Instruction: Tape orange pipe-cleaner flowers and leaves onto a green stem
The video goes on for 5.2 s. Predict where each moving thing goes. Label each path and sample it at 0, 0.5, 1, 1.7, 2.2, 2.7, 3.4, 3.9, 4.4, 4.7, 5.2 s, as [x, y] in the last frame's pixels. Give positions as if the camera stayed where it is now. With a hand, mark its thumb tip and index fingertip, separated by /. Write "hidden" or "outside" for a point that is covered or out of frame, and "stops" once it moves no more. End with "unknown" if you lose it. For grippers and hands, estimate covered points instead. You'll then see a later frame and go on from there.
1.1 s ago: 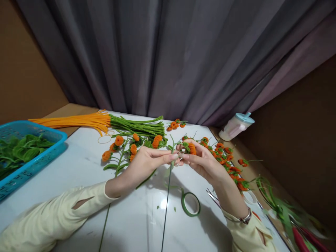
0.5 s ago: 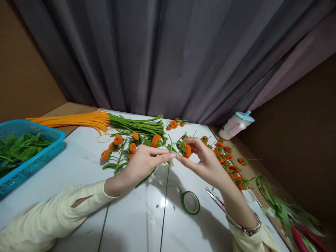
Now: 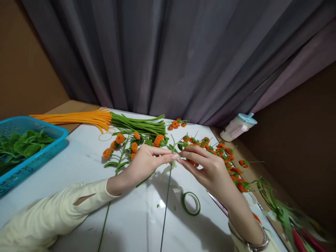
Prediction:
left hand: [177, 158]/[178, 166] [177, 157]/[177, 163] [180, 155]/[179, 159] [182, 158]/[180, 160] [183, 159]/[182, 164] [182, 159]/[180, 166] [182, 157]/[178, 166] [185, 157]/[179, 163] [185, 158]/[175, 167] [185, 158]/[183, 168] [183, 158]/[183, 171]
right hand: [181, 159]/[177, 158] [183, 159]/[178, 156] [191, 158]/[186, 153] [197, 154]/[186, 155] [194, 153]/[182, 146] [192, 154]/[187, 151] [191, 163]/[200, 144] [180, 172]/[184, 162] [181, 168]/[180, 170] [178, 171]/[179, 169] [173, 168]/[174, 172]

